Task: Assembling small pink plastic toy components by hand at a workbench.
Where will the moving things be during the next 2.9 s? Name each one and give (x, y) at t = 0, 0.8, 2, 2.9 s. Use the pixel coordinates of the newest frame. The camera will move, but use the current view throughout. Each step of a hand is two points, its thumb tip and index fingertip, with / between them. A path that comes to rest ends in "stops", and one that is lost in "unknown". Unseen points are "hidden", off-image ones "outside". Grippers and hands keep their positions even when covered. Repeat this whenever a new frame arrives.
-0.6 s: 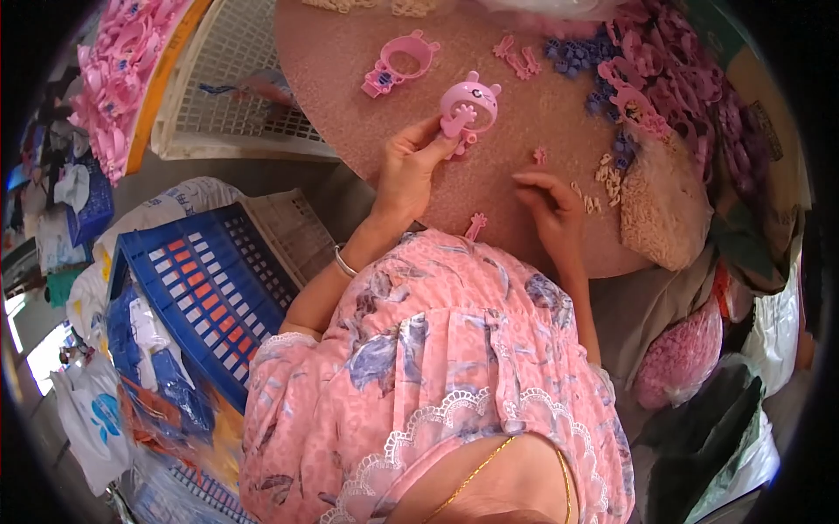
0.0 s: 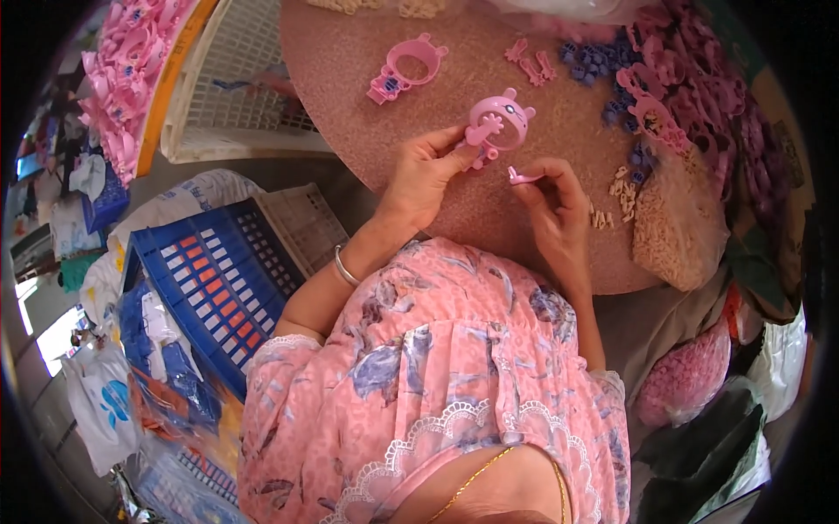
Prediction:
pink bear-shaped toy shell with face: (496, 126) (510, 137) (511, 138) (509, 124)
small pink plastic toy limb: (522, 177) (519, 172) (523, 153) (512, 167)
left hand: (475, 148)/(482, 128) (485, 164)/(489, 139) (497, 172)/(494, 129) (481, 146)/(495, 130)
right hand: (524, 181)/(518, 172) (516, 176)/(533, 168) (513, 163)/(536, 139) (518, 172)/(554, 148)

